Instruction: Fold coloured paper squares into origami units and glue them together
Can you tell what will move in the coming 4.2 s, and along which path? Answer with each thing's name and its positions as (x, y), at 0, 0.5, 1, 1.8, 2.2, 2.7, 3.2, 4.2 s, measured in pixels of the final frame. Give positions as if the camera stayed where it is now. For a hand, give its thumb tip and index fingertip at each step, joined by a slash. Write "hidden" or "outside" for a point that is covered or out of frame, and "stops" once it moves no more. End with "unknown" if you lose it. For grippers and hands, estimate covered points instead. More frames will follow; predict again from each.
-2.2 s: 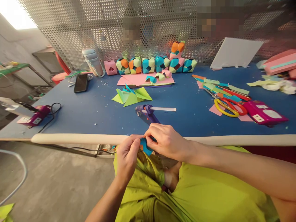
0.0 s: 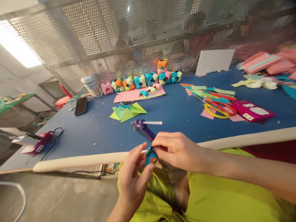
blue and orange origami unit: (150, 157) (172, 104) (163, 90) stops
purple hot glue gun: (142, 128) (142, 128) (142, 128) (142, 126) (129, 126) (86, 109) (89, 112) hidden
pale green paper square: (119, 113) (119, 113) (119, 113) (119, 113) (119, 113) (119, 113) (119, 113) (110, 106)
left hand: (149, 164)/(143, 146) (152, 160)/(157, 148) (147, 153)/(153, 148) (157, 135)/(152, 127) (139, 138)/(139, 135) (92, 117)/(93, 117) (94, 120)/(95, 119) (103, 102)/(104, 105)
right hand: (155, 148)/(153, 154) (174, 103)/(178, 106) (167, 106)/(163, 106) (168, 126)/(162, 127) (169, 127)/(164, 128) (168, 127)/(164, 130) stops

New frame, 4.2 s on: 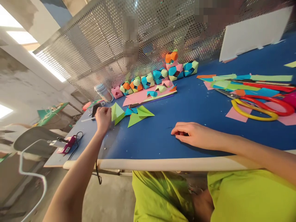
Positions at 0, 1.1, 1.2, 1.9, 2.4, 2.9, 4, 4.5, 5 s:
pale green paper square: (117, 112) (187, 116) (186, 118) (186, 123) (189, 127) (188, 127) (188, 128) (191, 128) (186, 129)
left hand: (110, 109)/(112, 112) (174, 115)/(174, 114) (174, 115)/(174, 115) (173, 116)/(177, 118) (175, 119)/(180, 121) (174, 120)/(180, 122) (178, 122)/(183, 119) (181, 130)/(187, 132) (177, 124)/(180, 129)
right hand: (176, 135)/(172, 138) (198, 115)/(192, 115) (197, 115)/(194, 117) (196, 119)/(190, 123) (195, 121)/(188, 122) (198, 122)/(193, 127) (194, 124)/(191, 126) (197, 119)/(196, 124) (196, 128)/(192, 132)

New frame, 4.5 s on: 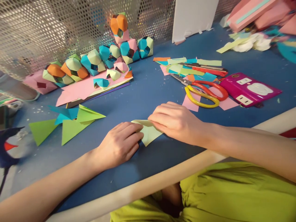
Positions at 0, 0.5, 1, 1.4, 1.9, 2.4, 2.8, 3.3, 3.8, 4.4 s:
pale green paper square: (148, 131) (143, 134) stops
left hand: (136, 138)/(143, 138) (130, 131)/(136, 136) (131, 132)/(136, 135) (125, 145)/(141, 144) (124, 148)/(140, 146) (124, 147)/(140, 146) (124, 148)/(141, 146) (124, 150)/(144, 147) (125, 152)/(141, 147) (131, 155)/(139, 149)
right hand: (153, 119)/(153, 124) (152, 134)/(150, 136) (151, 137)/(151, 140) (150, 137)/(152, 141) (149, 139)/(152, 142) (149, 141)/(152, 143) (150, 141)/(150, 144) (150, 140)/(152, 142) (163, 136)/(154, 143) (150, 156)/(143, 136)

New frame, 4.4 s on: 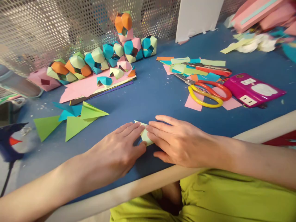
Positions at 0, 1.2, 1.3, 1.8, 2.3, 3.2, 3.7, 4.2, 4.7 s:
pale green paper square: (146, 134) (150, 133) (151, 134) (147, 134) (148, 136) (147, 118) (152, 123) (149, 133) (149, 134)
left hand: (135, 151)/(142, 146) (131, 152)/(142, 148) (130, 152)/(142, 148) (130, 148)/(141, 145) (137, 133)/(146, 127) (135, 118)/(132, 126) (134, 121)/(136, 124) (130, 124)/(136, 126) (136, 129)/(142, 131)
right hand: (153, 153)/(146, 134) (160, 162)/(162, 142) (163, 162)/(164, 145) (156, 153)/(157, 140) (159, 138)/(157, 139) (154, 117)/(148, 98) (161, 119)/(154, 120) (159, 127)/(151, 133) (156, 130)/(152, 134)

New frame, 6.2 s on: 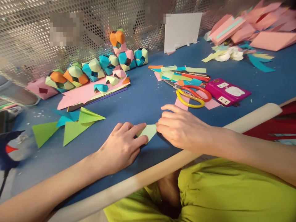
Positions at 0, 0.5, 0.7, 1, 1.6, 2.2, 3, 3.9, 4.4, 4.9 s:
pale green paper square: (149, 132) (146, 133) (147, 132) (146, 132) (146, 128) (143, 125) (147, 129) (143, 136) stops
left hand: (136, 142)/(143, 142) (136, 142)/(137, 141) (134, 141)/(135, 139) (131, 140)/(133, 139) (137, 126)/(139, 126) (133, 124)/(134, 124) (131, 126)/(134, 126) (125, 128)/(135, 128) (137, 137)/(143, 142) (134, 136)/(139, 139)
right hand: (161, 127)/(164, 135) (159, 129)/(157, 133) (165, 130)/(162, 134) (172, 134)/(164, 133) (164, 118)/(156, 115) (151, 125)/(147, 100) (156, 126)/(143, 104) (152, 131)/(141, 128) (152, 131)/(143, 130) (155, 129)/(153, 135)

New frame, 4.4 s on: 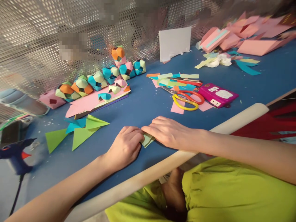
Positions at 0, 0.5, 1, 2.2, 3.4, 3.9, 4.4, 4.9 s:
pale green paper square: (147, 139) (145, 139) (138, 139) (134, 127) (135, 130) (137, 133) stops
left hand: (139, 139)/(144, 143) (136, 138)/(141, 141) (132, 130)/(135, 129) (128, 127)/(127, 120) (128, 125)/(133, 117) (133, 126)/(139, 117) (135, 126)/(138, 120) (135, 126)/(136, 128)
right hand: (151, 133)/(144, 133) (155, 131)/(153, 137) (144, 125)/(138, 126) (139, 122)/(142, 124) (138, 121)/(136, 120) (136, 124)/(138, 125) (137, 130)/(136, 128) (140, 128)/(139, 128)

